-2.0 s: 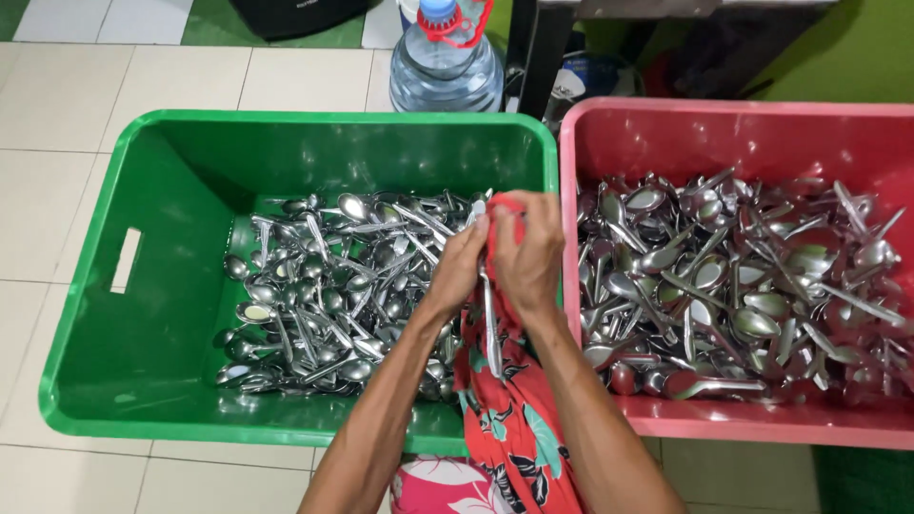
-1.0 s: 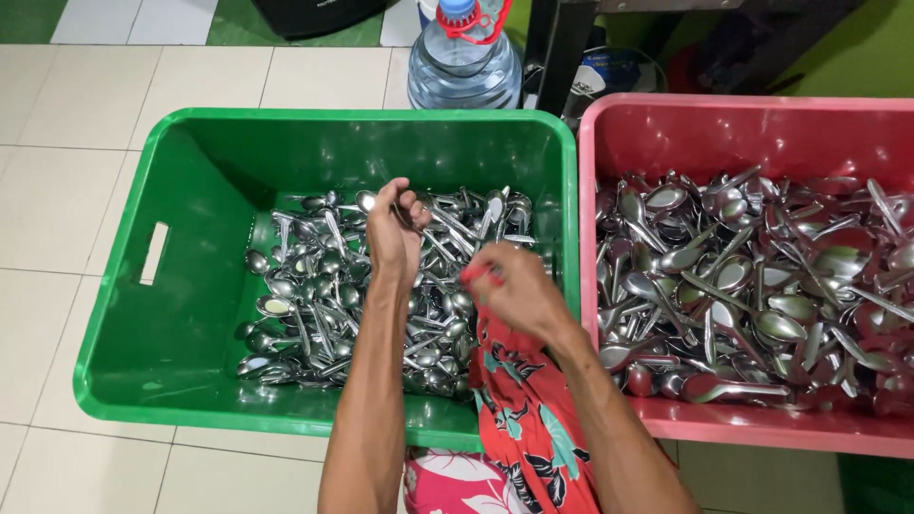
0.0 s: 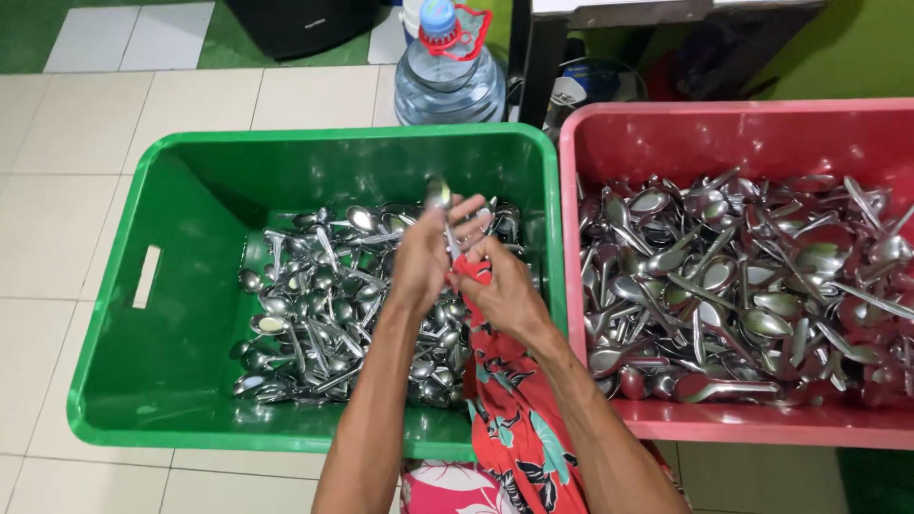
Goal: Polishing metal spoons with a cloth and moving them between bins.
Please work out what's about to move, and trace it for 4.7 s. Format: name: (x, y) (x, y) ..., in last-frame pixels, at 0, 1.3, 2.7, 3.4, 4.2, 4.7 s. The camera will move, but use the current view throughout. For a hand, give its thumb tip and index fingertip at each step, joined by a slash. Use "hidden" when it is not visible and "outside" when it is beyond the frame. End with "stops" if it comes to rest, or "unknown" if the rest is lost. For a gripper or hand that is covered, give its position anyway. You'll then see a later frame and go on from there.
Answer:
red floral cloth: (514, 400) (526, 376) (524, 380) (519, 389) (514, 412) (520, 405)
long-handled metal spoon: (448, 228) (507, 226) (514, 249) (456, 251) (468, 246) (461, 275)
left hand: (437, 205)/(458, 195) (499, 233)/(491, 207) (481, 228)/(483, 175) (420, 205)/(444, 199) (452, 205)/(482, 199) (429, 206)/(449, 202)
right hand: (456, 288)/(473, 271) (562, 198)/(560, 183) (495, 230)/(518, 210) (460, 275)/(469, 296) (471, 249)/(466, 220) (482, 240)/(474, 242)

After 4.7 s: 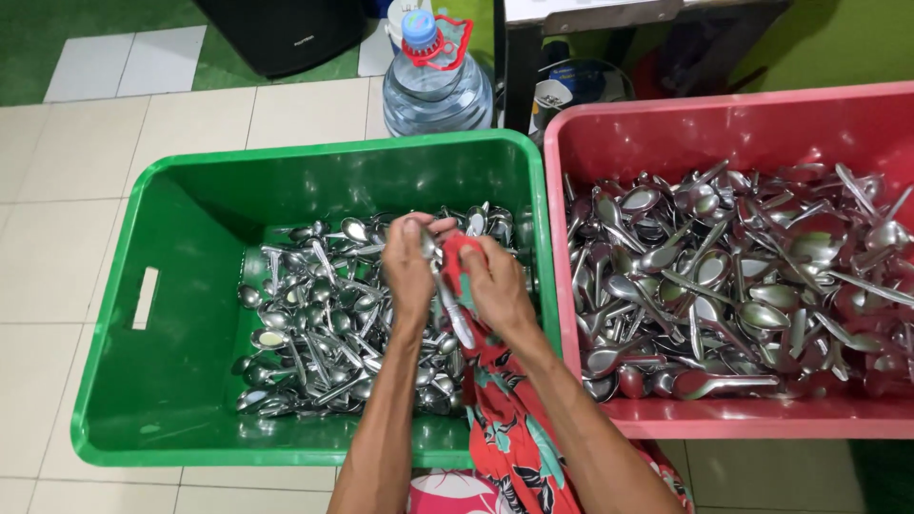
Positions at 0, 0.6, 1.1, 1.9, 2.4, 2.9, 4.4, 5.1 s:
red floral cloth: (511, 414) (514, 421) (515, 399) (521, 390) (524, 385) (524, 385) (522, 384) (513, 387)
long-handled metal spoon: (446, 288) (402, 233) hidden hidden hidden hidden hidden hidden
long-handled metal spoon: hidden hidden hidden hidden hidden hidden (413, 239) (434, 235)
left hand: (409, 222)/(428, 217) (407, 206)/(392, 190) (392, 239)/(394, 229) (441, 312)/(444, 300) (442, 300)/(435, 289) (445, 306)/(443, 294) (416, 239)/(418, 229) (431, 244)/(436, 248)
right hand: (463, 252)/(456, 255) (449, 314)/(434, 288) (508, 228)/(518, 209) (570, 200)/(571, 232) (546, 211)/(552, 213) (541, 217)/(549, 220) (543, 208)/(550, 205) (492, 226)/(495, 197)

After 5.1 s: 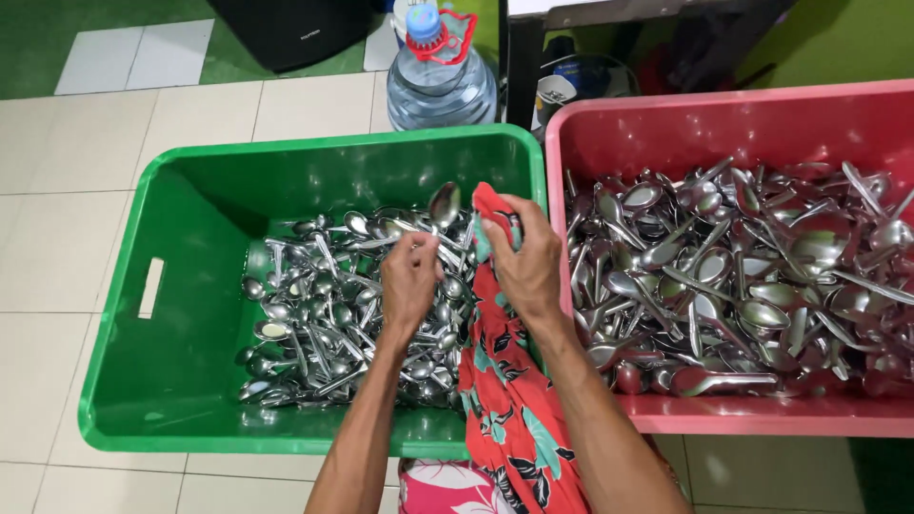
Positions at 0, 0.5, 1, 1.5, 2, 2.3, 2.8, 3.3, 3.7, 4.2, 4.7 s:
long-handled metal spoon: (434, 231) (467, 246) (466, 243) (462, 234) (463, 234) (464, 243) (445, 225) (471, 258) (483, 253) (537, 227) (463, 247)
left hand: (431, 240)/(436, 244) (460, 256)/(472, 269) (461, 255)/(474, 265) (454, 245)/(466, 246) (452, 252)/(458, 256) (463, 259)/(462, 264) (447, 241)/(454, 245) (472, 250)/(454, 245) (447, 232)/(443, 218) (518, 264)/(502, 306) (433, 220)/(472, 209)
right hand: (491, 223)/(495, 195) (486, 232)/(481, 217) (505, 221)/(506, 202) (505, 218)/(502, 193) (475, 246)/(461, 231) (480, 243)/(466, 234) (528, 209)/(523, 234) (473, 248)/(474, 231) (479, 250)/(473, 245) (518, 214)/(525, 200) (454, 257)/(442, 259)

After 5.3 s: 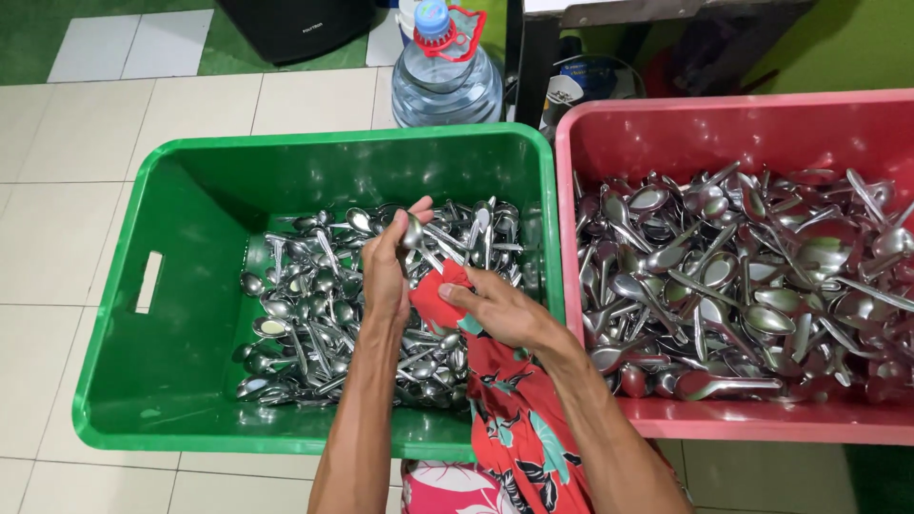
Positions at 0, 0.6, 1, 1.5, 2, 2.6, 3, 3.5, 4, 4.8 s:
red floral cloth: (517, 403) (518, 401) (526, 388) (526, 386) (526, 381) (527, 386) (521, 381) (516, 381) (528, 392) (517, 395)
long-handled metal spoon: (433, 254) (447, 263) (413, 207) (491, 301) (479, 288) (459, 231) (441, 255) (425, 228) (474, 231) (376, 234)
left hand: (402, 213)/(430, 213) (426, 248)/(446, 217) (427, 242)/(437, 249) (493, 290)/(488, 315) (491, 292)/(489, 311) (500, 304)/(509, 284) (470, 244)/(477, 215) (420, 235)/(446, 240) (452, 247)/(476, 272) (382, 245)/(384, 219)
right hand: (453, 292)/(432, 295) (479, 287)/(464, 304) (545, 195)/(553, 204) (513, 223)/(510, 229) (542, 213)/(541, 215) (543, 218)/(548, 213) (524, 224)/(524, 232) (516, 238)/(521, 201) (476, 247)/(478, 241) (487, 237)/(483, 236)

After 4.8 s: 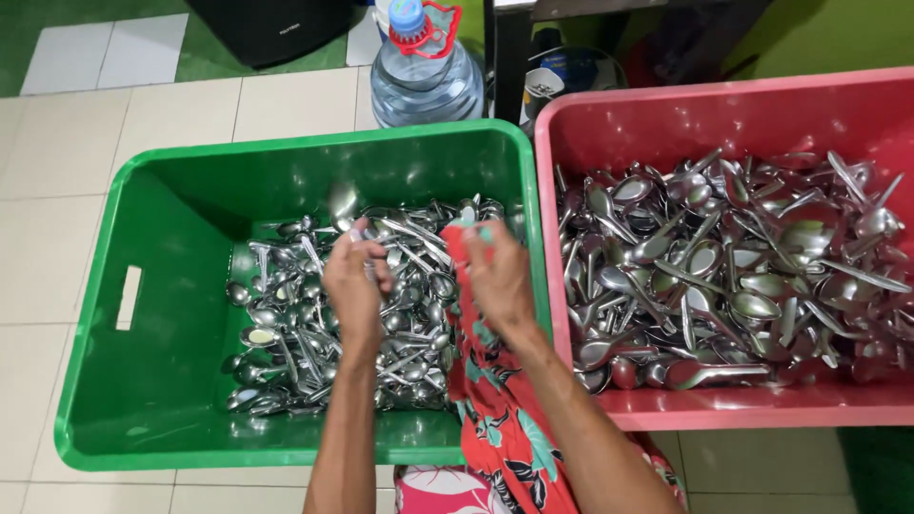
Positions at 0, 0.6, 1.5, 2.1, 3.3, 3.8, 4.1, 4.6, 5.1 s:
wide metal soup spoon: hidden hidden hidden hidden (436, 245) (439, 242) (419, 243) (443, 195) (400, 204)
left hand: (360, 246)/(363, 221) (403, 236)/(406, 229) (407, 280)/(416, 277) (357, 233)/(365, 224) (426, 250)/(428, 244) (417, 245)/(420, 240) (372, 231)/(379, 229) (422, 229)/(428, 223) (401, 227)/(424, 241)
right hand: (465, 235)/(462, 235) (478, 225)/(471, 233) (490, 218)/(486, 230) (508, 207)/(509, 218) (465, 237)/(457, 233) (482, 225)/(476, 222) (508, 209)/(502, 212) (462, 231)/(469, 253) (481, 241)/(483, 259)

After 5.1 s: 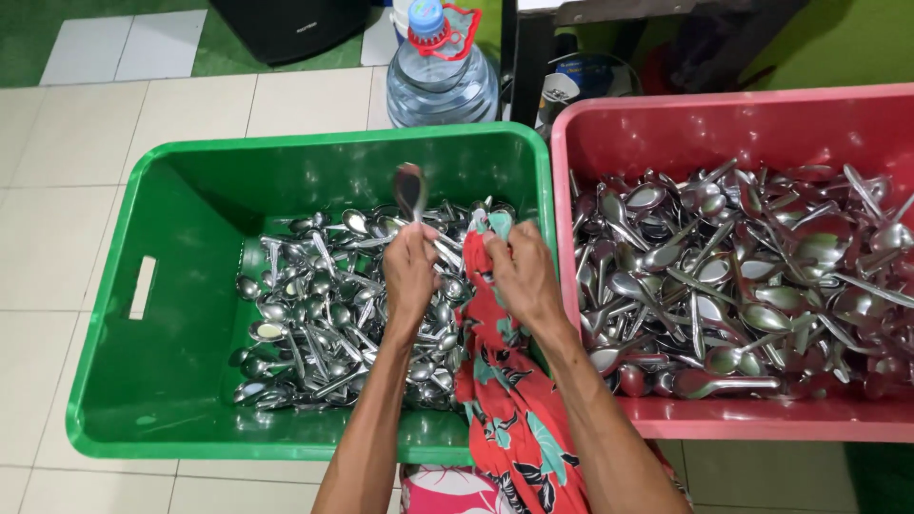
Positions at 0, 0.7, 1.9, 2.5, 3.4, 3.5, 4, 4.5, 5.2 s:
red floral cloth: (511, 388) (513, 407) (513, 403) (514, 405) (516, 391) (521, 397) (516, 399) (508, 421) (514, 390)
wide metal soup spoon: (413, 203) (495, 253) (467, 232) (480, 251) (475, 206) (480, 193) (437, 229) (466, 240) (472, 244)
left hand: (414, 226)/(436, 241) (480, 260)/(489, 277) (441, 239)/(461, 248) (482, 250)/(475, 275) (453, 259)/(436, 215) (533, 293)/(502, 299) (446, 238)/(459, 201) (448, 257)/(468, 272) (466, 266)/(479, 249)
right hand: (494, 242)/(495, 260) (512, 210)/(520, 210) (494, 259)/(491, 261) (503, 226)/(489, 222) (535, 204)/(525, 209) (536, 204)/(528, 212) (488, 232)/(483, 236) (474, 246)/(455, 217) (530, 220)/(538, 203)

